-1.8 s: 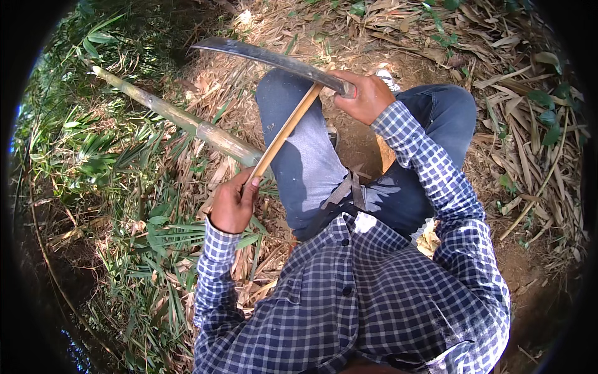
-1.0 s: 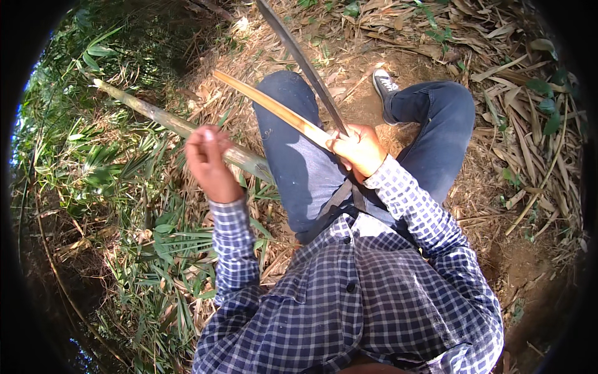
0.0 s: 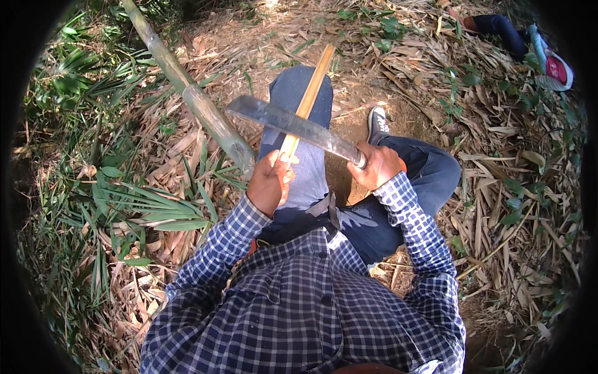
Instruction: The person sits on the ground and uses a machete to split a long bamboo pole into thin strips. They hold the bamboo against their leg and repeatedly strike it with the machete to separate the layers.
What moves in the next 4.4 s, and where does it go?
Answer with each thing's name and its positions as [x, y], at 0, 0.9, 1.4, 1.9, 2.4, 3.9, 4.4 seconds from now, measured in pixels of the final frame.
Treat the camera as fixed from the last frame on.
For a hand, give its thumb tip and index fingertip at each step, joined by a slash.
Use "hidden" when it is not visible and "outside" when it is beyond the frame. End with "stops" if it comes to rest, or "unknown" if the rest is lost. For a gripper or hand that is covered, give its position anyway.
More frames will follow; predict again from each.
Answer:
machete with orange handle: [312, 132] [331, 96] [360, 87] [298, 139] [297, 143] [307, 116] [304, 132]
left hand: [284, 156]/[294, 163] [269, 173]/[275, 185] [268, 160]/[276, 165] [274, 154]/[279, 153] [277, 156]/[284, 158] [280, 147]/[292, 144] [277, 152]/[289, 149]
right hand: [350, 163]/[358, 151] [361, 140]/[366, 128] [368, 131]/[374, 128] [338, 161]/[348, 156] [339, 160]/[349, 153] [345, 144]/[355, 135] [346, 151]/[353, 140]

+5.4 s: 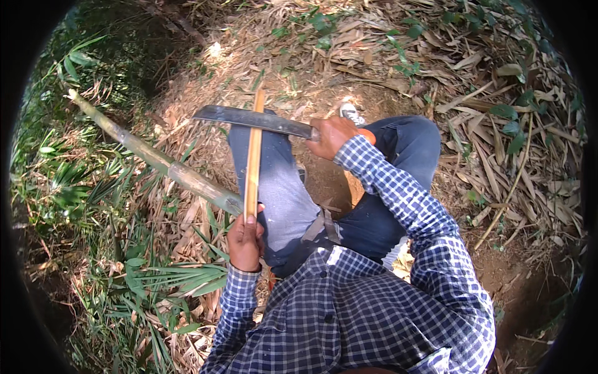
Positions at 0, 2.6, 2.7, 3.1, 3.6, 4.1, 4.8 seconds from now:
machete with orange handle: [278, 124] [275, 172] [275, 157] [277, 146] [279, 148] [278, 149] [276, 158]
left hand: [251, 214]/[263, 207] [259, 199]/[271, 205] [259, 201]/[271, 208] [257, 205]/[270, 215] [255, 211]/[267, 221] [253, 215]/[265, 225] [253, 207]/[266, 219]
right hand: [312, 142]/[314, 129] [316, 179]/[322, 165] [318, 174]/[324, 161] [323, 166]/[328, 154] [323, 156]/[326, 145] [323, 157]/[324, 146] [317, 175]/[322, 163]

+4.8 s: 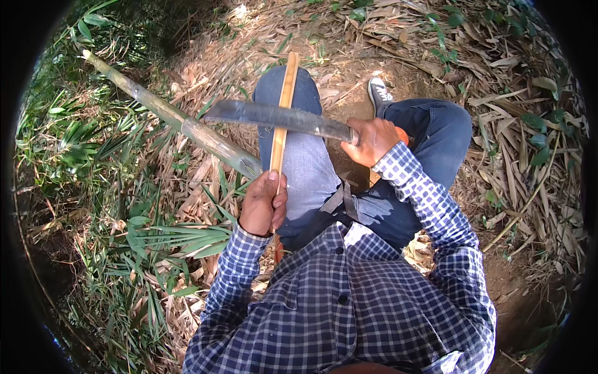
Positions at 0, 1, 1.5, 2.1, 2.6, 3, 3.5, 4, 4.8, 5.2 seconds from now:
machete with orange handle: [301, 121] [314, 78] [303, 112] [311, 94] [308, 131] [314, 77] [307, 124] [304, 122] [312, 87] [328, 58]
left hand: [272, 170]/[285, 184] [270, 181]/[281, 195] [267, 182]/[276, 192] [267, 186]/[274, 196] [273, 181]/[286, 193] [273, 182]/[284, 195] [280, 177]/[292, 176] [277, 183]/[288, 179] stops
right hand: [344, 144]/[350, 133] [352, 114]/[356, 104] [344, 136]/[349, 123] [351, 116]/[354, 106] [349, 141]/[354, 130] [354, 109]/[359, 101] [347, 140]/[353, 131] [349, 133]/[353, 123] [346, 112]/[351, 102] [356, 97]/[361, 91]

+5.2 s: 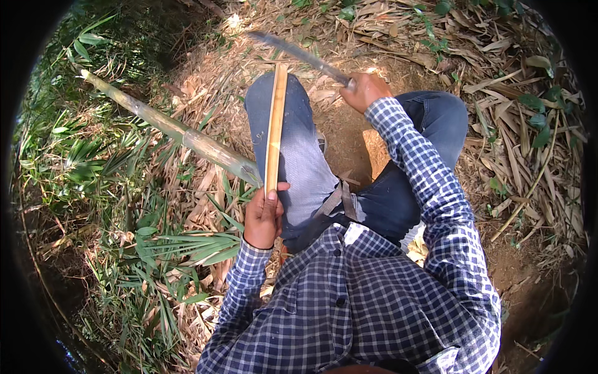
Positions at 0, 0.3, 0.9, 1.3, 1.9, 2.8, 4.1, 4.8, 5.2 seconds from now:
machete with orange handle: [314, 62] [301, 99] [293, 144] [295, 98] [297, 90] [294, 164] [294, 141] [302, 114] [313, 70]
thin yellow bamboo strip: [274, 135] [269, 120] [274, 123] [275, 132] [275, 138] [273, 128] [273, 120] [271, 132] [271, 133]
left hand: [272, 192]/[285, 187] [266, 171]/[283, 169] [266, 174]/[283, 179] [266, 189]/[279, 177] [265, 195]/[276, 182] [266, 181]/[277, 173] [270, 184]/[266, 161] [268, 200]/[262, 172] [266, 199]/[261, 174]
right hand: [345, 97]/[351, 91] [348, 133]/[352, 122] [338, 145]/[343, 133] [337, 122]/[341, 108] [334, 110]/[337, 99] [335, 163]/[344, 154] [344, 163]/[349, 151] [350, 138]/[352, 126] [346, 108]/[352, 95]

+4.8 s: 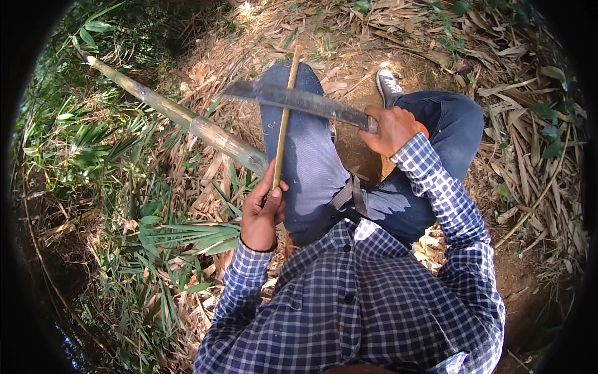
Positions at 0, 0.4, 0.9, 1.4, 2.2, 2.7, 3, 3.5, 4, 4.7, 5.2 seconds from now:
machete with orange handle: [318, 105] [330, 60] [316, 108] [317, 103] [311, 117] [310, 152] [309, 124] [342, 54] [317, 91] [366, 101] [353, 83]
thin yellow bamboo strip: [284, 122] [284, 122] [282, 118] [282, 127] [286, 133] [286, 124] [282, 128] [295, 129] [294, 145] [336, 64] [299, 76]
left hand: [278, 192]/[273, 162] [276, 191]/[272, 164] [281, 184]/[274, 159] [280, 193]/[274, 167] [281, 198]/[277, 174] [282, 193]/[273, 165] [282, 195]/[273, 169] [280, 190]/[264, 159] [241, 172]/[254, 127] [345, 142]/[343, 127] [295, 130]/[304, 137]
right hand: [365, 132]/[369, 120] [363, 101]/[370, 89] [358, 138]/[365, 128] [364, 120]/[368, 110] [354, 121]/[359, 111] [351, 155]/[358, 144] [354, 135]/[359, 125] [363, 99]/[368, 89] [353, 129]/[363, 123] [355, 134]/[355, 144] [355, 146]/[358, 146]

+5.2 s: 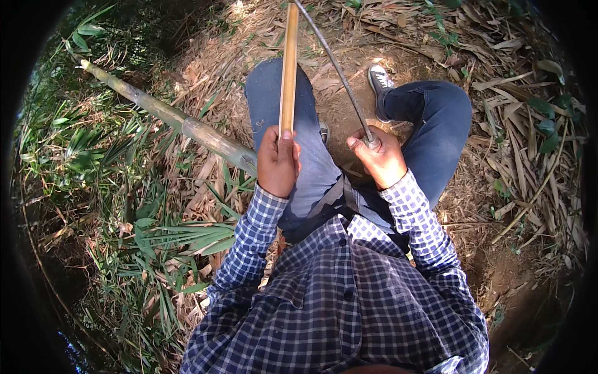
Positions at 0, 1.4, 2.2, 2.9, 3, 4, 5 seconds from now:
machete with orange handle: [344, 80] [302, 80] [292, 161] [296, 98] [296, 88] [291, 156] [289, 126]
thin yellow bamboo strip: [289, 75] [275, 122] [283, 122] [283, 131] [284, 130] [270, 134] [268, 136]
left hand: [286, 129]/[296, 135] [268, 183]/[280, 192] [274, 181]/[282, 170] [277, 196]/[287, 184] [276, 196]/[286, 185] [266, 200]/[268, 188] [264, 197]/[279, 196]
right hand: [347, 144]/[350, 143] [351, 107]/[355, 98] [334, 161]/[339, 147] [335, 119]/[338, 108] [334, 120]/[338, 109] [333, 151]/[338, 140] [334, 141]/[336, 129]

